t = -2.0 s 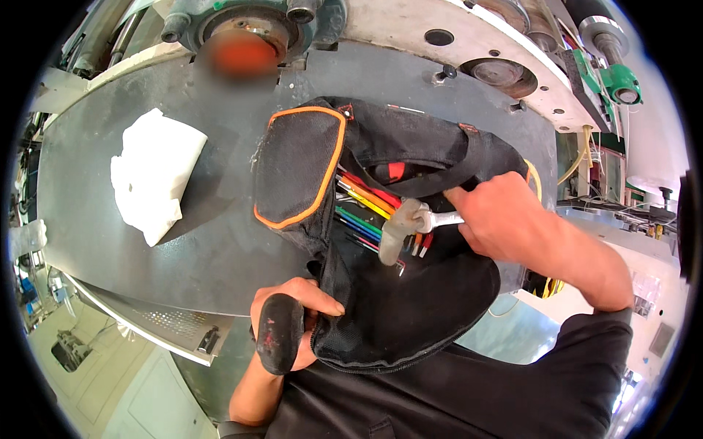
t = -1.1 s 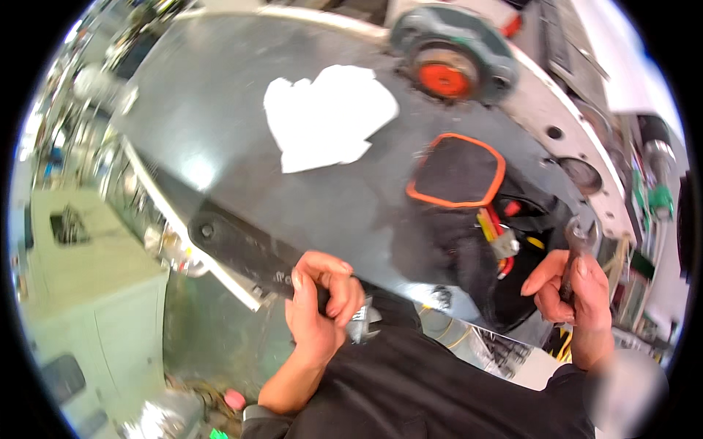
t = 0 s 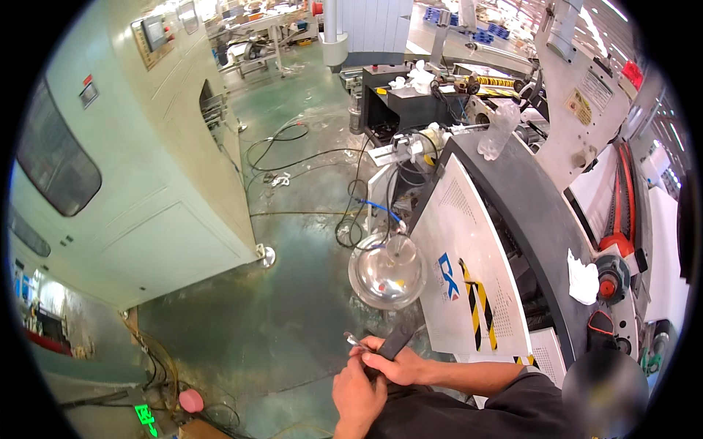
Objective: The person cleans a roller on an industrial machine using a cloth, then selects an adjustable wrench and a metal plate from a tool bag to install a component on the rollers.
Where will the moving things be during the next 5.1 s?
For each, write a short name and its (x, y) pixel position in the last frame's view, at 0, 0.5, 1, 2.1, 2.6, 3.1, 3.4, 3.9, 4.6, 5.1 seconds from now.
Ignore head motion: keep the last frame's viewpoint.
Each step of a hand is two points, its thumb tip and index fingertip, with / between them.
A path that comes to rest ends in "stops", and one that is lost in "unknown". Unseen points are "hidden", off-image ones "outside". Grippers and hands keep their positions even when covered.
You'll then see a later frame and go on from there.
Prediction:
adjustable wrench with black and red handle: (390, 349) (310, 236) (270, 144) (363, 88) (400, 73) (444, 74) (463, 57) (479, 52) (482, 63) (481, 61)
small silver open-end spanner: (359, 346) (276, 229) (253, 131) (347, 80) hidden hidden hidden hidden hidden hidden
left hand: (384, 373)/(363, 358) (284, 221)/(292, 216) (256, 127)/(263, 133) (350, 76)/(350, 82) (371, 71)/(374, 69) (382, 102)/(388, 102) (408, 83)/(408, 86) (474, 84)/(484, 83) (468, 90)/(466, 93) (469, 91)/(472, 93)
right hand: (366, 358)/(354, 351) (294, 241)/(288, 235) (263, 145)/(263, 136) (389, 78)/(385, 79) (426, 64)/(420, 60) (467, 67)/(461, 64) (476, 47)/(470, 49) (487, 39)/(483, 41) (491, 46)/(489, 50) (490, 45)/(487, 49)

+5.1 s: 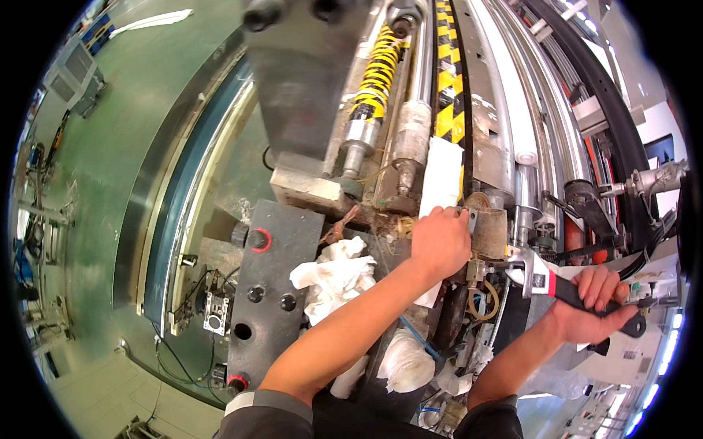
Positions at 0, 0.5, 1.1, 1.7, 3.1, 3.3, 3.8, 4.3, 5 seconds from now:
adjustable wrench with black and red handle: (577, 294) (509, 219) (511, 236) (469, 334) (490, 317) (513, 279) (517, 253) (515, 251) (510, 218)
left hand: (462, 232)/(460, 216) (456, 239)/(454, 224) (461, 241)/(461, 239) (459, 317)/(453, 304) (414, 288)/(421, 297) (413, 285)/(414, 295) (413, 264)/(413, 280) (413, 260)/(414, 271) (405, 259)/(410, 268)
right hand: (633, 308)/(617, 295) (535, 203)/(516, 201) (555, 227)/(532, 222) (495, 340)/(484, 321) (482, 294)/(479, 298) (483, 247)/(490, 264) (488, 228)/(490, 243) (480, 224)/(490, 245) (476, 213)/(500, 231)

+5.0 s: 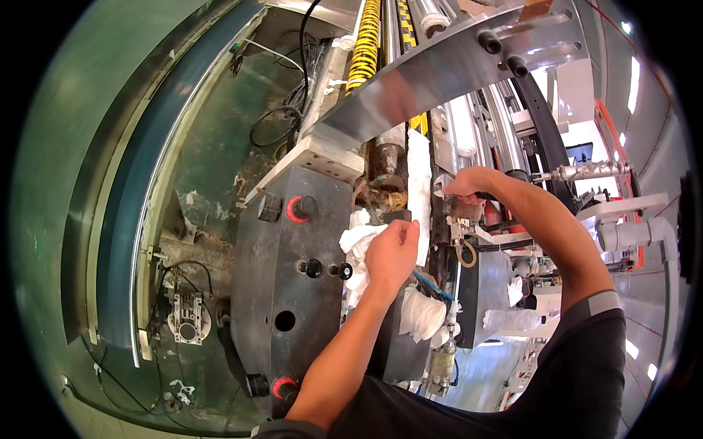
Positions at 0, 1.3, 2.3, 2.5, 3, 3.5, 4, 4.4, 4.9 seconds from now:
adjustable wrench with black and red handle: (472, 193) (508, 209) (457, 298) (451, 300) (469, 288) (471, 295) (487, 284) stops
left hand: (413, 224)/(410, 233) (424, 215)/(418, 215) (424, 173)/(403, 187) (419, 179)/(407, 187) (405, 169)/(400, 176) (405, 167)/(399, 174) (411, 174)/(399, 180) (423, 171)/(403, 182) (427, 172)/(404, 177)
right hand: (444, 190)/(465, 202) (517, 182)/(494, 202) (482, 282)/(454, 286) (477, 281)/(449, 284) (483, 277)/(472, 278) (480, 284)/(482, 289) (489, 278)/(496, 276) (407, 371)/(395, 361) (322, 348)/(322, 343)

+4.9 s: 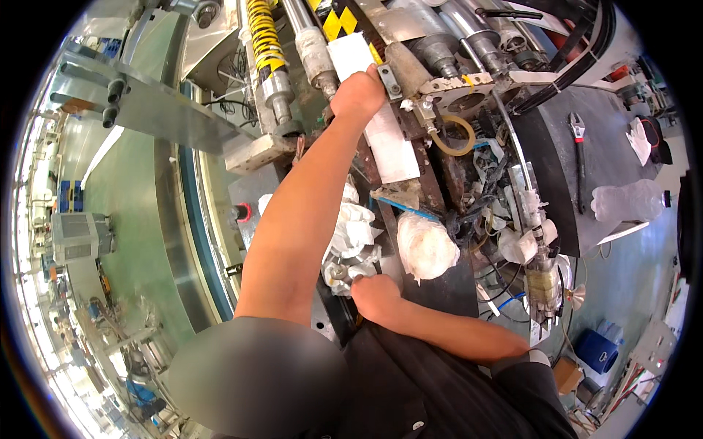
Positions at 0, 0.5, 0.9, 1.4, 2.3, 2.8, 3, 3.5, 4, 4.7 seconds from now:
small silver open-end spanner: hidden (521, 200) (432, 122) (419, 117) (419, 90) (415, 86) (434, 88) (397, 75) hidden hidden
left hand: (371, 70)/(365, 90) (362, 80)/(358, 100) (348, 94)/(348, 103) (358, 110)/(352, 99) (346, 71)/(352, 80) (348, 74)/(352, 74) (343, 74)/(346, 81) (337, 82)/(337, 83) (353, 82)/(346, 76) (350, 86)/(339, 78)
right hand: (362, 299)/(364, 293) (471, 192)/(462, 182) (444, 169)/(438, 123) (426, 148)/(428, 132) (407, 119)/(420, 116) (406, 123)/(420, 117) (423, 97)/(433, 112) (410, 84)/(410, 90) (402, 69)/(395, 64) (399, 50)/(390, 45)

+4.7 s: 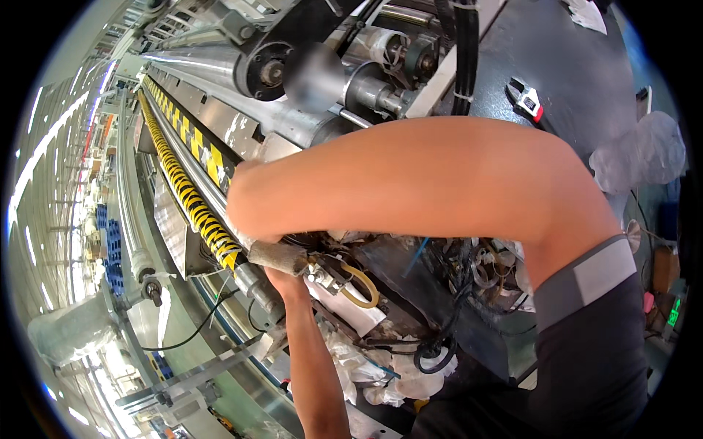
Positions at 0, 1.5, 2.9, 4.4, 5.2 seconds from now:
small silver open-end spanner: hidden (316, 236) (235, 202) (258, 180) (298, 228)
right hand: (282, 221)/(275, 215) (310, 244)/(303, 237) (239, 206)/(259, 205) (261, 191)/(275, 198) (261, 213)/(272, 214)

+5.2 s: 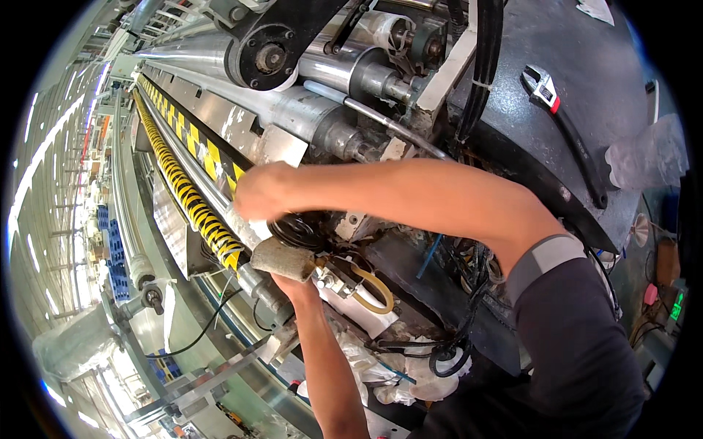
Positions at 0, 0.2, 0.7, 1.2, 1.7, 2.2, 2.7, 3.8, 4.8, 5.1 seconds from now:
small silver open-end spanner: (301, 231) (316, 247) (318, 185) (334, 180) (338, 171) (338, 176) (285, 165) (260, 201) (267, 193) (261, 197)
left hand: (294, 248)/(279, 241) (292, 245)/(280, 237) (282, 256)/(281, 243) (284, 240)/(298, 240) (280, 225)/(298, 231) (275, 230)/(294, 234) (286, 249)/(296, 241) (294, 256)/(289, 249) (293, 259)/(284, 252) (293, 259)/(283, 250)
right hand: (261, 214)/(273, 215) (300, 252)/(313, 245) (305, 174)/(319, 194) (320, 163)/(333, 186) (327, 149)/(338, 173) (326, 154)/(338, 178) (271, 177)/(302, 195) (255, 201)/(270, 206) (253, 178)/(266, 193) (255, 185)/(262, 201)

